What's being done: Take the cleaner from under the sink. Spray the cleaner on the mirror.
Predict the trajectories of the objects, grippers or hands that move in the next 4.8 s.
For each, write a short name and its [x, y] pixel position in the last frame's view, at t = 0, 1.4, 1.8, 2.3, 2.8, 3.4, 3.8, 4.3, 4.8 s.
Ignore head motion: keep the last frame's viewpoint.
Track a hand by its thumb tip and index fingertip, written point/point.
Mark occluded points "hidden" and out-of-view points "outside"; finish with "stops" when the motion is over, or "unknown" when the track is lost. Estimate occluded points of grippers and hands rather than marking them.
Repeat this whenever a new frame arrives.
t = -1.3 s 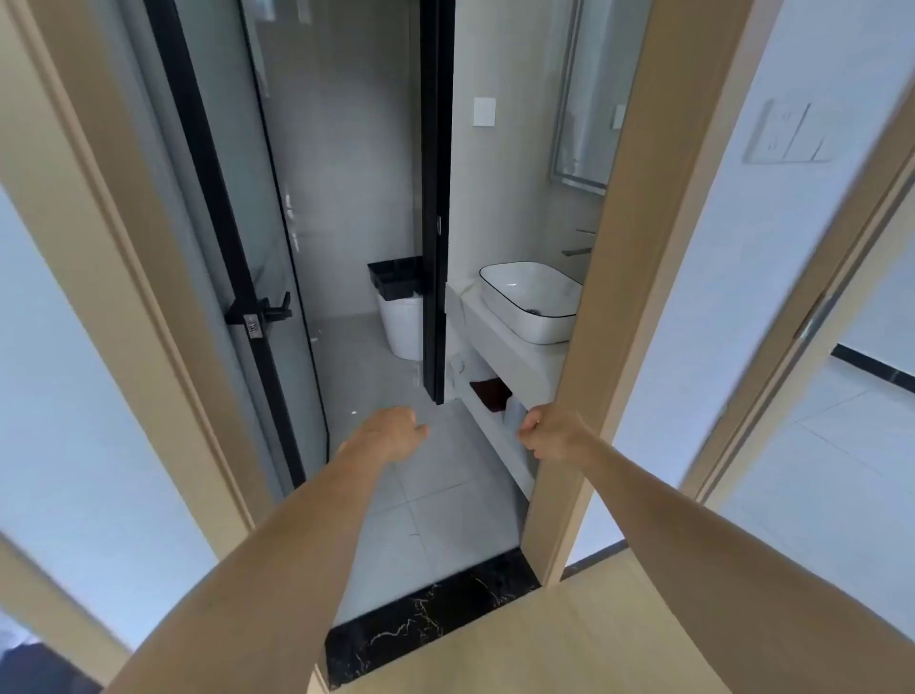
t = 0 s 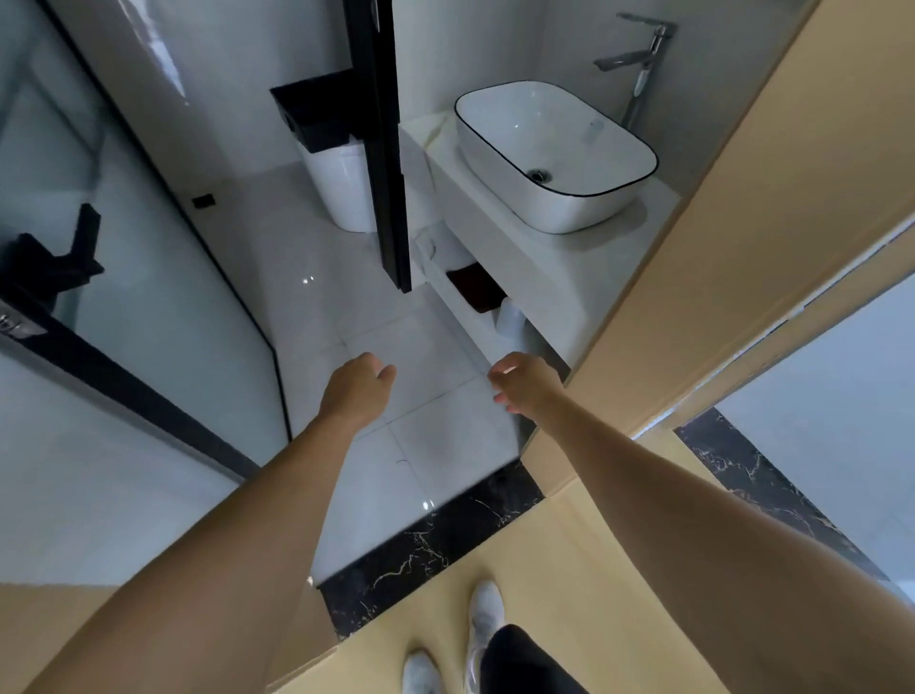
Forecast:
white spray bottle with green trigger: [510, 321] [510, 321] [510, 321] [510, 312] [506, 317] [411, 323] [358, 184] outside outside
left hand: [386, 365]/[376, 382] [405, 299]/[402, 291] [423, 299]/[421, 289] [441, 300]/[442, 289] [453, 311]/[460, 302] [408, 331]/[406, 317] [370, 208]/[353, 175] outside outside
right hand: [490, 373]/[489, 376] [448, 315]/[453, 313] [483, 310]/[490, 315] [509, 291]/[523, 293] [514, 297]/[527, 301] [416, 297]/[420, 303] [355, 154]/[358, 155] outside outside

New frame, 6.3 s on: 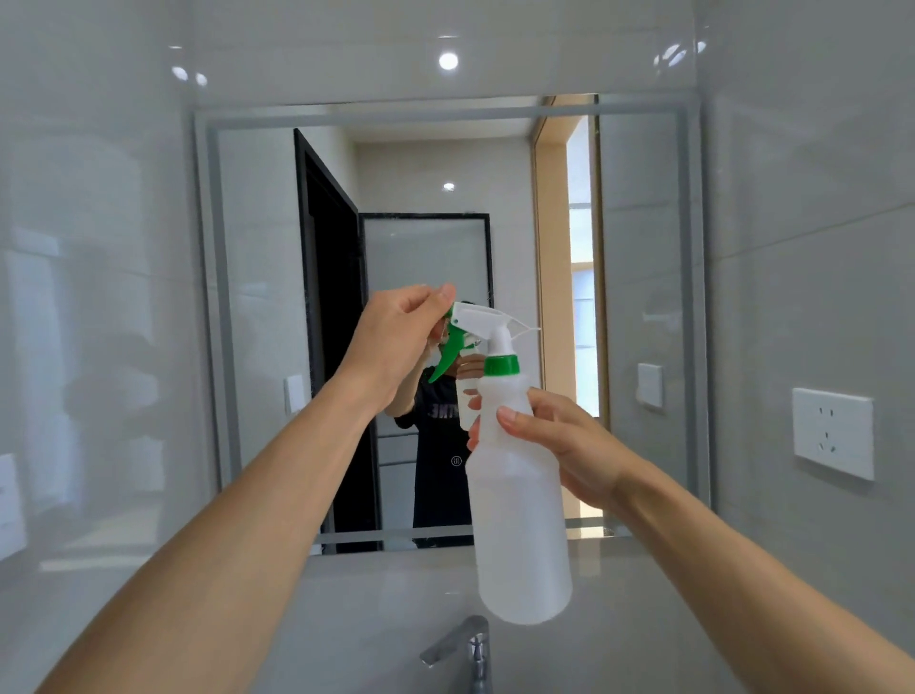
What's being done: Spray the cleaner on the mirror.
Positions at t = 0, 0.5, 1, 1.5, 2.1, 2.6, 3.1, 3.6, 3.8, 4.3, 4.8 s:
white spray bottle with green trigger: [512, 479] [478, 484] [438, 483] [392, 439] [313, 387] [299, 365] [359, 339] [489, 337] [538, 339] [647, 344] [691, 414]
left hand: [449, 284]/[445, 333] [427, 299]/[438, 329] [484, 447]/[429, 362] [419, 408]/[389, 328] [333, 320]/[308, 295] [312, 303]/[294, 273] [380, 284]/[365, 255] [520, 280]/[503, 247] [570, 284]/[551, 246] [682, 288]/[662, 258] [730, 358]/[704, 328]
right hand: [494, 412]/[474, 412] [456, 420]/[450, 423] [418, 405]/[412, 397] [371, 488]/[373, 420] [269, 431]/[309, 385] [259, 407]/[298, 358] [323, 379]/[344, 334] [457, 375]/[491, 334] [502, 375]/[539, 334] [606, 382]/[640, 339] [652, 451]/[692, 409]

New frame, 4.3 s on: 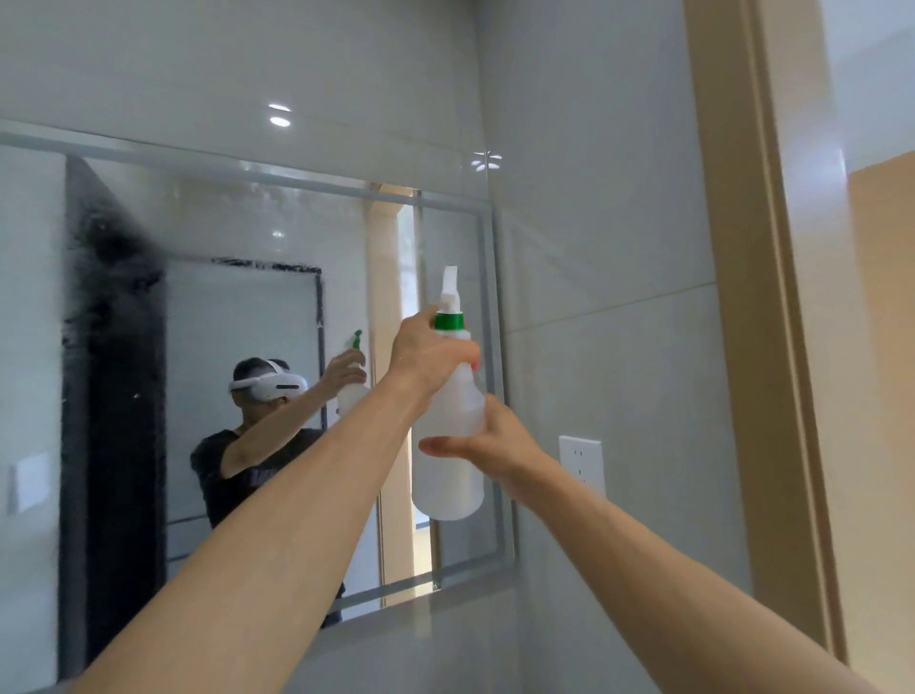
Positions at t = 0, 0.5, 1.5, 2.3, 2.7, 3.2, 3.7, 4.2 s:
white spray bottle with green trigger: [450, 411] [486, 469] [315, 537] outside outside outside outside outside
left hand: [474, 364]/[460, 338] [510, 421]/[493, 395] [342, 480]/[321, 442] outside outside outside outside outside
right hand: [417, 447]/[446, 405] [457, 507]/[488, 464] [278, 595]/[320, 522] outside outside outside outside outside

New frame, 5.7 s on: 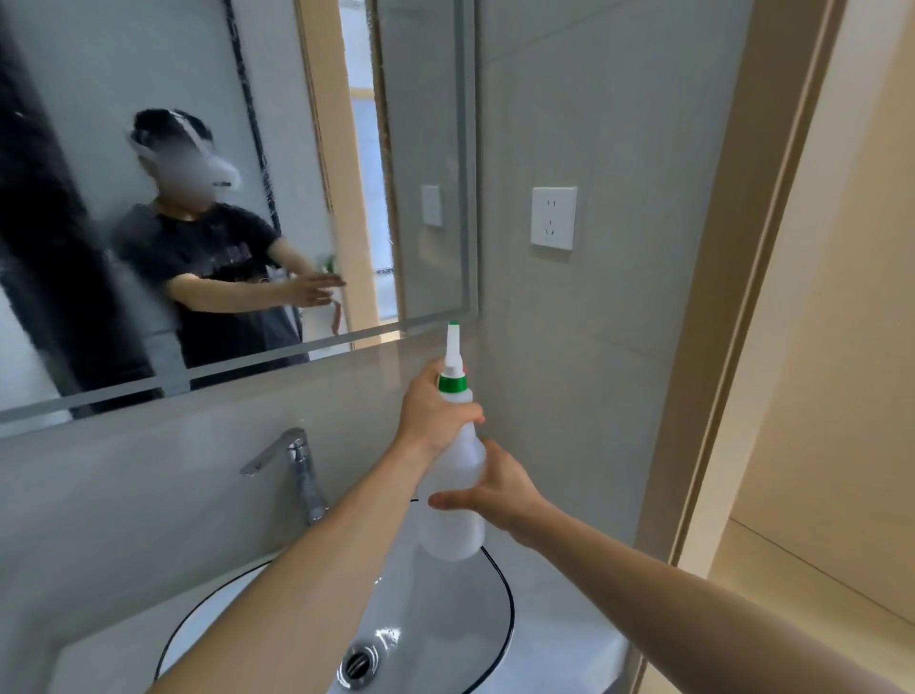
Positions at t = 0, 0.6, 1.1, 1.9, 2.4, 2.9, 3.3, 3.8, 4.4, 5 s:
white spray bottle with green trigger: [453, 461] [333, 511] [119, 596] outside outside outside outside [282, 60] [438, 119] [378, 189]
left hand: [477, 418]/[463, 384] [349, 458]/[328, 433] [132, 523]/[102, 483] outside outside outside outside outside [474, 49]/[452, 14] [405, 128]/[378, 84]
right hand: [429, 504]/[460, 460] [310, 571]/[334, 506] [91, 672]/[140, 573] outside outside outside outside/[7, 41] [251, 122]/[280, 78] [410, 168]/[436, 126] [356, 240]/[375, 195]

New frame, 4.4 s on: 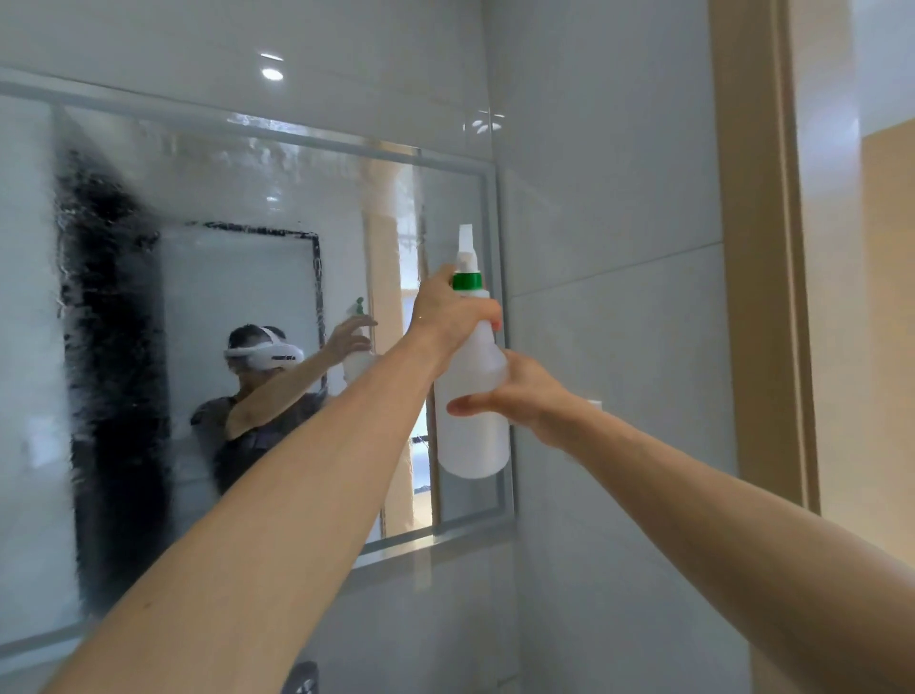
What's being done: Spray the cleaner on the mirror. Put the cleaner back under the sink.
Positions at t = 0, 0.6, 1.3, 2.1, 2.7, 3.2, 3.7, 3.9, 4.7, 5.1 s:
white spray bottle with green trigger: [470, 369] [416, 429] [137, 572] outside [432, 691] outside outside outside outside outside
left hand: [498, 325]/[481, 297] [442, 378]/[421, 345] [189, 490]/[166, 451] [298, 582]/[261, 496] [475, 646]/[469, 594] outside/[558, 648] outside/[580, 664] outside/[575, 669] outside outside
right hand: [445, 410]/[469, 369] [393, 475]/[414, 425] [129, 633]/[171, 544] outside/[258, 632] outside/[445, 628] outside/[529, 683] outside/[565, 693] outside outside outside

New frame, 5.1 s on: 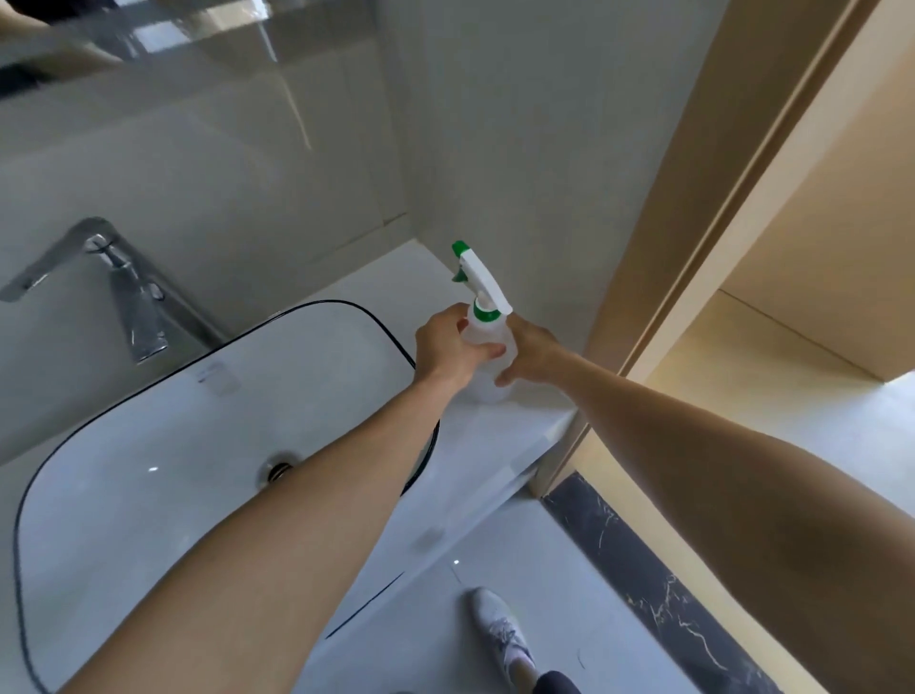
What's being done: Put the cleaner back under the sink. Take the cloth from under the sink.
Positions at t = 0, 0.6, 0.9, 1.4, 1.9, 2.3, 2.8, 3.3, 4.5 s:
dark reddish-brown cloth: hidden hidden hidden hidden [363, 595] [363, 595] [363, 595] [363, 595] [378, 637]
left hand: [505, 348]/[479, 323] [444, 346]/[449, 324] [335, 191]/[333, 177] outside unknown
right hand: [494, 385]/[497, 316] [534, 328]/[517, 301] [502, 168]/[477, 167] outside outside outside outside [379, 648]/[354, 644] [360, 625]/[369, 617]

